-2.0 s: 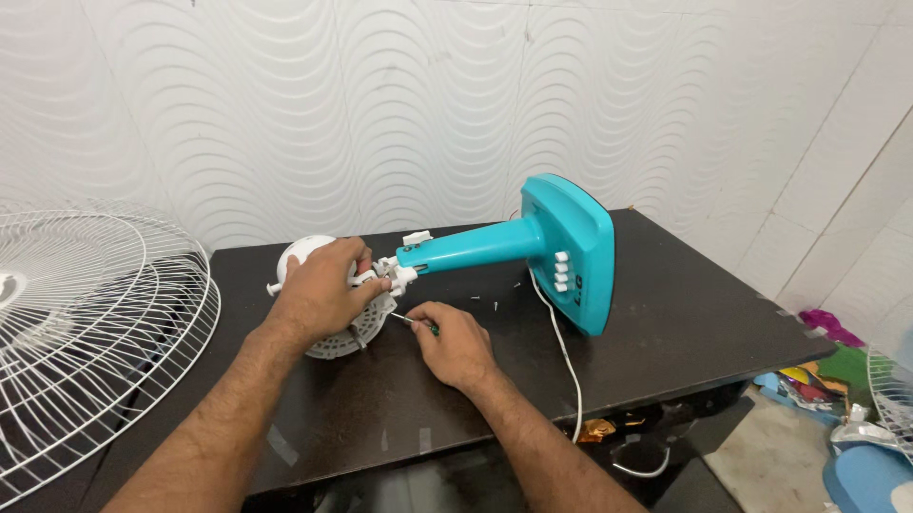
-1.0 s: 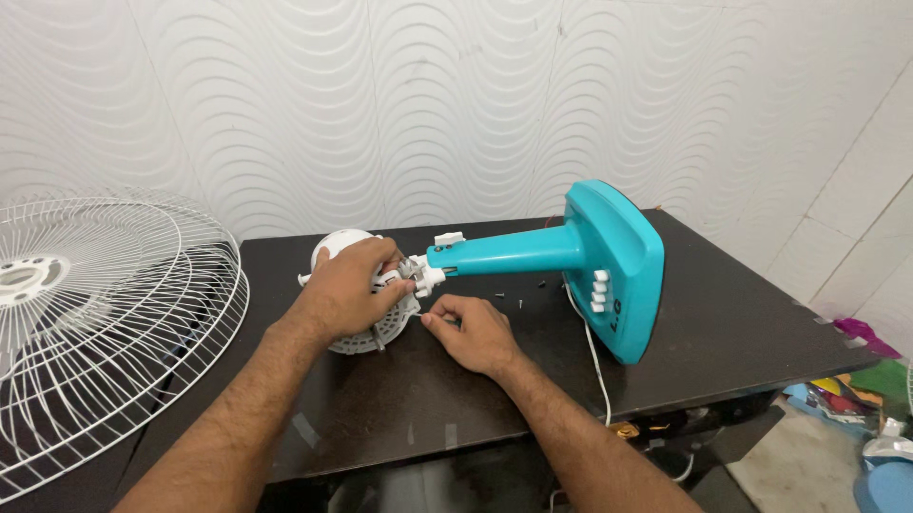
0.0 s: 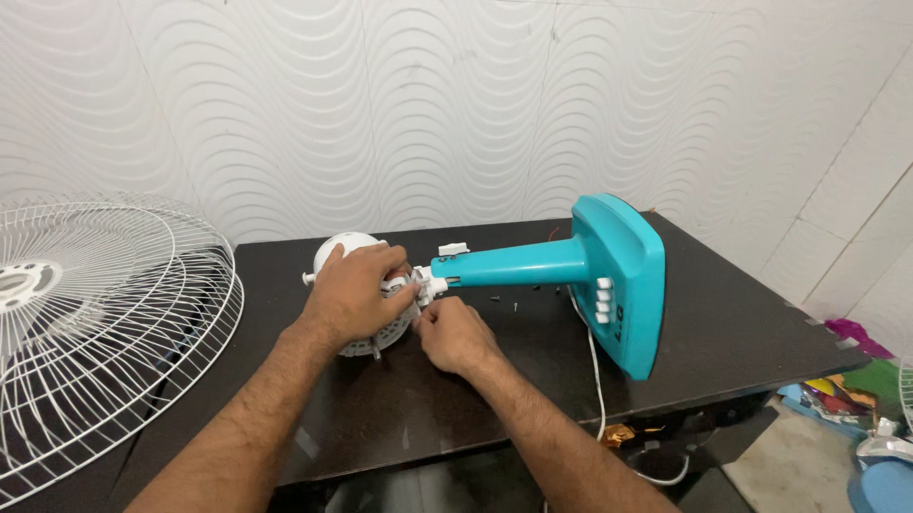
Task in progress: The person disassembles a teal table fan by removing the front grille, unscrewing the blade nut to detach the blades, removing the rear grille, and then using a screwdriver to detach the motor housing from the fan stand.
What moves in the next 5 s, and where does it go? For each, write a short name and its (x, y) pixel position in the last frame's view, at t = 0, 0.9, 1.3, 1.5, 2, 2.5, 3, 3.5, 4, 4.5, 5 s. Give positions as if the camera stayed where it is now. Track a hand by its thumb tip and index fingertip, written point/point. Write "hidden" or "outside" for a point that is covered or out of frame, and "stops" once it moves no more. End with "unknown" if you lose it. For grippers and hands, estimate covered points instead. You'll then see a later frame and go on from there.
green-handled screwdriver: (440, 318) (444, 314) (447, 322) (452, 315) (454, 301) (430, 308) (402, 317) (369, 326) (374, 333) (355, 346) hidden
left hand: (416, 289)/(393, 288) (406, 294)/(402, 277) (399, 284)/(398, 291) (395, 274)/(405, 264) (294, 290)/(309, 303) (353, 333)/(320, 313) (348, 323)/(323, 311) (351, 328)/(326, 318) stops
right hand: (418, 324)/(424, 331) (422, 327)/(433, 329) (420, 322)/(423, 321) (426, 319)/(432, 332) (445, 308)/(432, 295) (447, 295)/(446, 277) (363, 325)/(376, 324) (361, 333)/(370, 323) (364, 336)/(377, 336) (357, 338)/(373, 340) (351, 340)/(370, 337)

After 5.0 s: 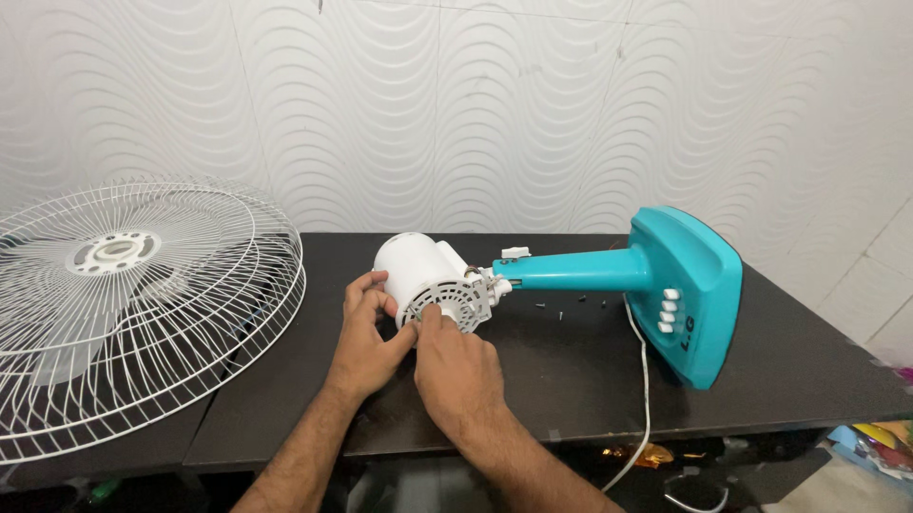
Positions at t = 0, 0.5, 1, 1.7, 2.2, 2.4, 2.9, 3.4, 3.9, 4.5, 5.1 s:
green-handled screwdriver: hidden hidden hidden (427, 227) (394, 258) (392, 264) (374, 258) (457, 241) (502, 296) (546, 349) (547, 342)
left hand: (417, 327)/(397, 315) (422, 329)/(401, 308) (419, 325)/(395, 311) (423, 323)/(404, 293) (426, 322)/(402, 309) (427, 322)/(404, 310) (420, 326)/(400, 308) (425, 322)/(405, 318) (430, 327)/(422, 297) (446, 333)/(404, 260) (440, 320)/(416, 250)
right hand: (418, 332)/(435, 331) (407, 321)/(414, 323) (448, 303)/(457, 298) (418, 210)/(413, 220) (385, 247)/(373, 231) (389, 253)/(373, 236) (370, 274)/(353, 242) (465, 219)/(464, 195) (537, 308)/(534, 300) (536, 285)/(539, 289) (542, 277)/(560, 286)

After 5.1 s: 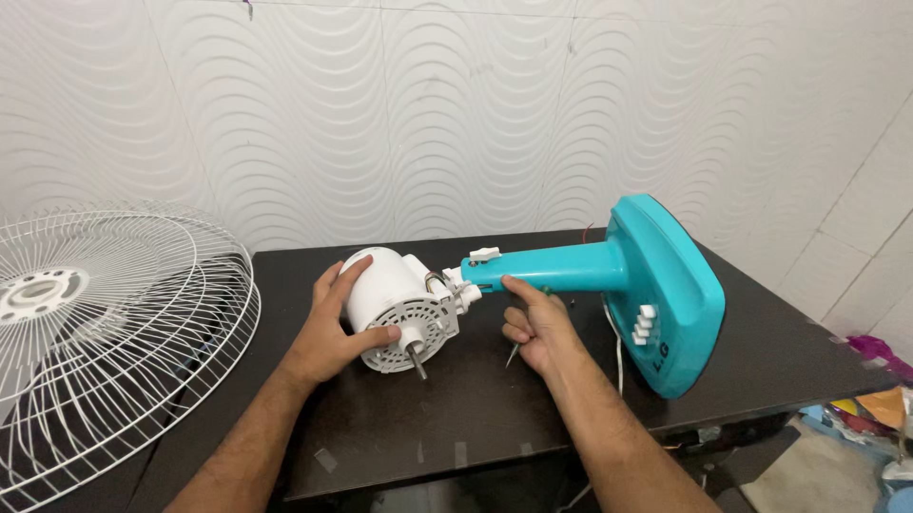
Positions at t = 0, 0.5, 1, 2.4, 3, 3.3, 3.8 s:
teal table fan with white motor: (532, 269) (541, 271) (535, 262) (552, 319) (557, 313) (559, 305) (548, 334)
green-handled screwdriver: (515, 349) (524, 346) (535, 290) (741, 231) (739, 232) (719, 311) (659, 205)
left hand: (397, 337)/(369, 262) (395, 277)/(376, 249) (399, 251)/(375, 253) (386, 196)/(372, 240) (416, 321)/(383, 231) (444, 294)/(393, 223) (412, 298)/(385, 306)
right hand: (507, 281)/(525, 289) (509, 271)/(509, 283) (519, 288)/(538, 293) (677, 235)/(712, 239) (676, 230)/(717, 242) (674, 282)/(725, 263) (620, 228)/(666, 218)

